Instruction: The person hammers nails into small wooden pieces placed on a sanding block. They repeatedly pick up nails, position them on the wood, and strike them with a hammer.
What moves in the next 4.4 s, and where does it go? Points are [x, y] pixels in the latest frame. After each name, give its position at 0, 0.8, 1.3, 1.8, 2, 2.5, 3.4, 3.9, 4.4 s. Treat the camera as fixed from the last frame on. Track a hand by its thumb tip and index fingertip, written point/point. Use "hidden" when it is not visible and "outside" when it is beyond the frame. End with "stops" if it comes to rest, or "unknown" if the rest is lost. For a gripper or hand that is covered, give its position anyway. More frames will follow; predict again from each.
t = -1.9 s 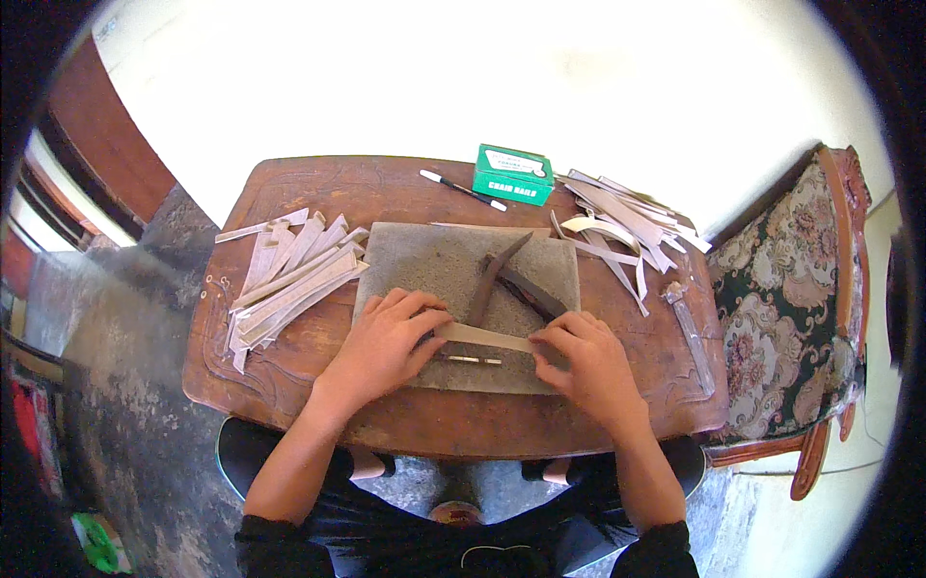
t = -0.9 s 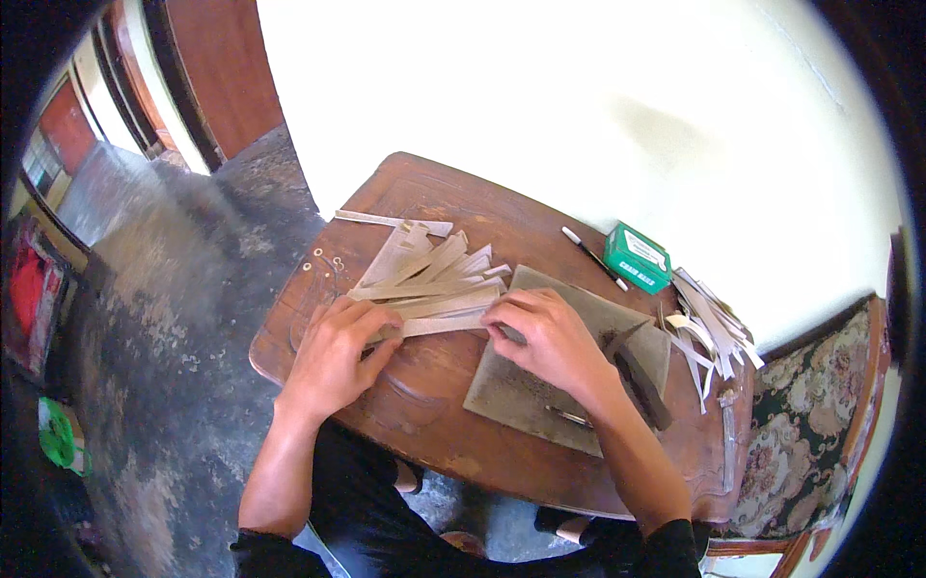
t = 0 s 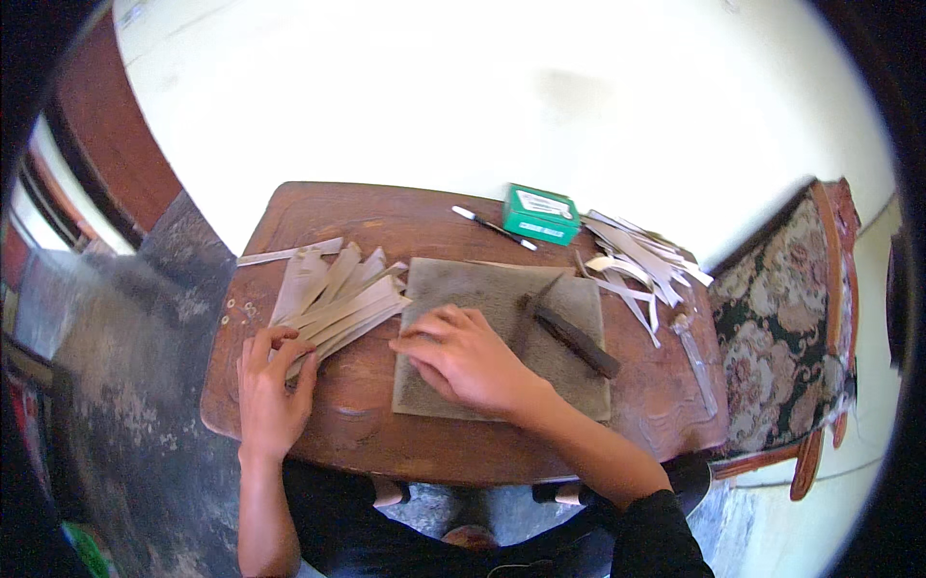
tapered beige strip: [512, 266] [526, 269] [515, 276] [523, 271] [532, 357] [521, 378] [530, 379] [512, 369] [521, 359]
left hand: [311, 362]/[307, 350] [485, 272]/[484, 263] [478, 267]/[476, 259] [485, 260]/[484, 255] [486, 336]/[486, 327] [481, 368]/[488, 353] [478, 370]/[490, 354] [471, 368]/[480, 346] [475, 354]/[482, 340]
right hand: [418, 363]/[398, 345] [579, 283]/[572, 271] [560, 275]/[556, 270] [579, 284]/[575, 275] [582, 369]/[573, 358] [564, 402]/[557, 387] [559, 332]/[566, 309] [543, 385]/[543, 364] [550, 390]/[545, 376]

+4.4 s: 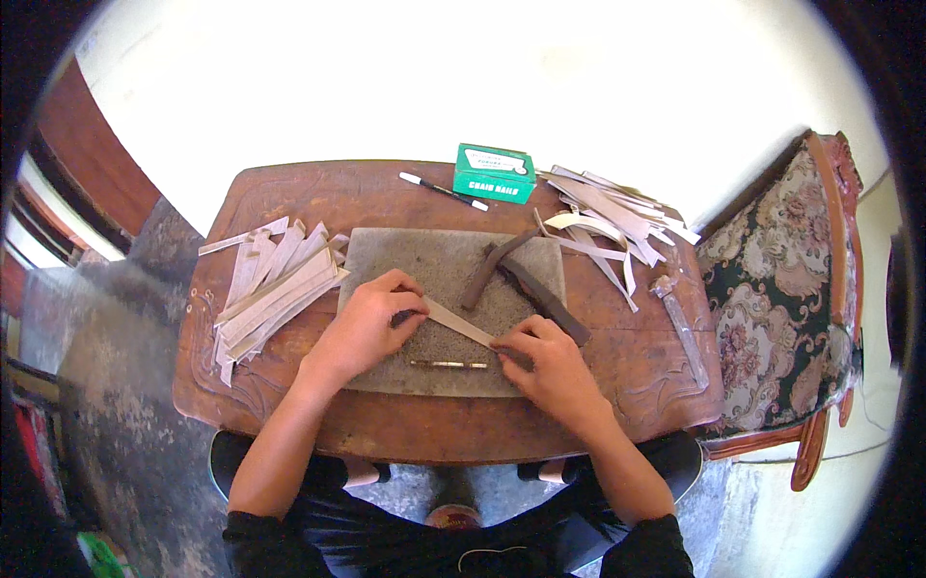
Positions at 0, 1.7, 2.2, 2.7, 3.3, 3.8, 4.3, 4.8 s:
dark hammer with curved head: [528, 285] [528, 285] [528, 285] [528, 285] [535, 266] [558, 239] [483, 241] [484, 249]
thin metal punch: [449, 364] [415, 279] [417, 283] [417, 295] stops
left hand: [421, 324]/[428, 309] [417, 284]/[403, 276] [420, 287]/[407, 277] [427, 298]/[429, 282] stops

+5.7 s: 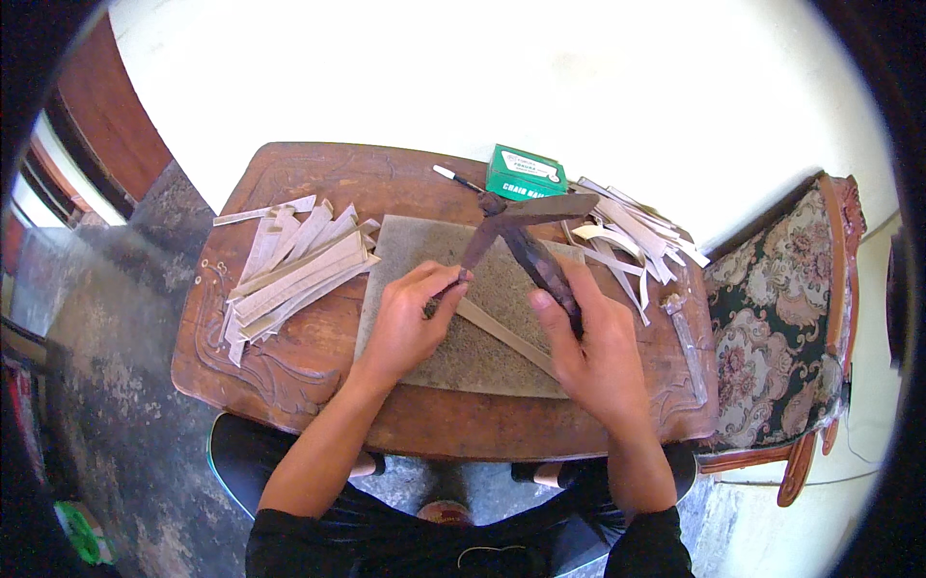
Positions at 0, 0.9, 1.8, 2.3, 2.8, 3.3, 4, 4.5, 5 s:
dark hammer with curved head: [531, 256] [548, 278] [545, 274] [563, 258] [548, 263] [549, 273] [555, 267] [552, 271] [544, 274]
left hand: [461, 289]/[467, 273] [445, 276]/[441, 279] [465, 296]/[471, 280] [468, 297]/[474, 281] [467, 298]/[472, 286] [466, 299]/[472, 288] [466, 298]/[472, 287] [455, 286]/[458, 279] [453, 282]/[456, 277]
right hand: [537, 299]/[549, 261] [544, 297]/[527, 295] [543, 296]/[529, 293] [566, 303]/[575, 269] [557, 306]/[566, 271] [553, 315]/[563, 277] [554, 311]/[563, 278] [546, 292]/[531, 291] [539, 297]/[525, 299]

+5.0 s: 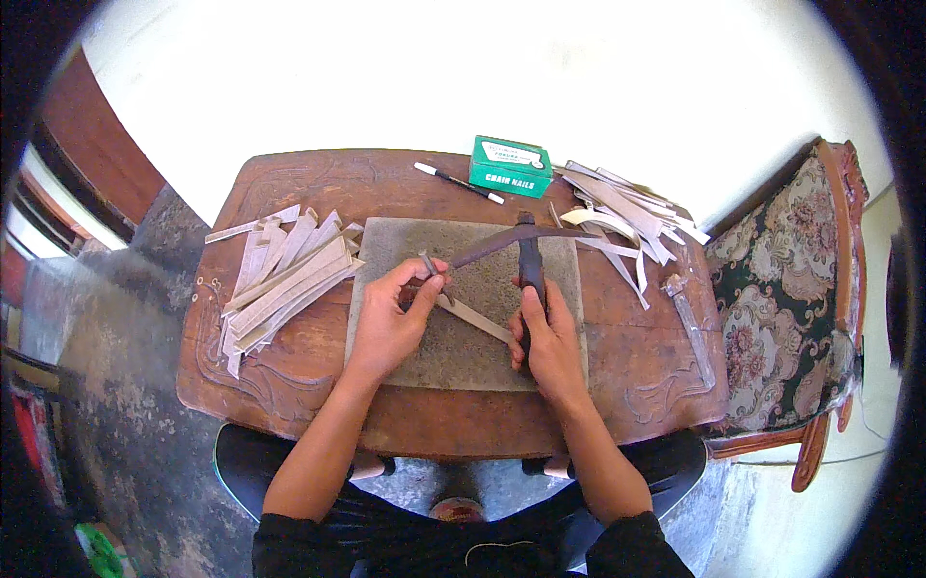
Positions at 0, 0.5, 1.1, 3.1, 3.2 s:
tapered beige strip: [486, 325] [486, 326] [498, 341] stops
thin metal punch: [435, 279] [440, 280] [442, 295] stops
left hand: [438, 280]/[442, 275] [442, 285]/[446, 271] [454, 299]/[461, 284] stops
right hand: [527, 289]/[514, 291] [528, 287]/[513, 283] [540, 290]/[532, 289] [538, 311]/[548, 273] [536, 313]/[545, 275]

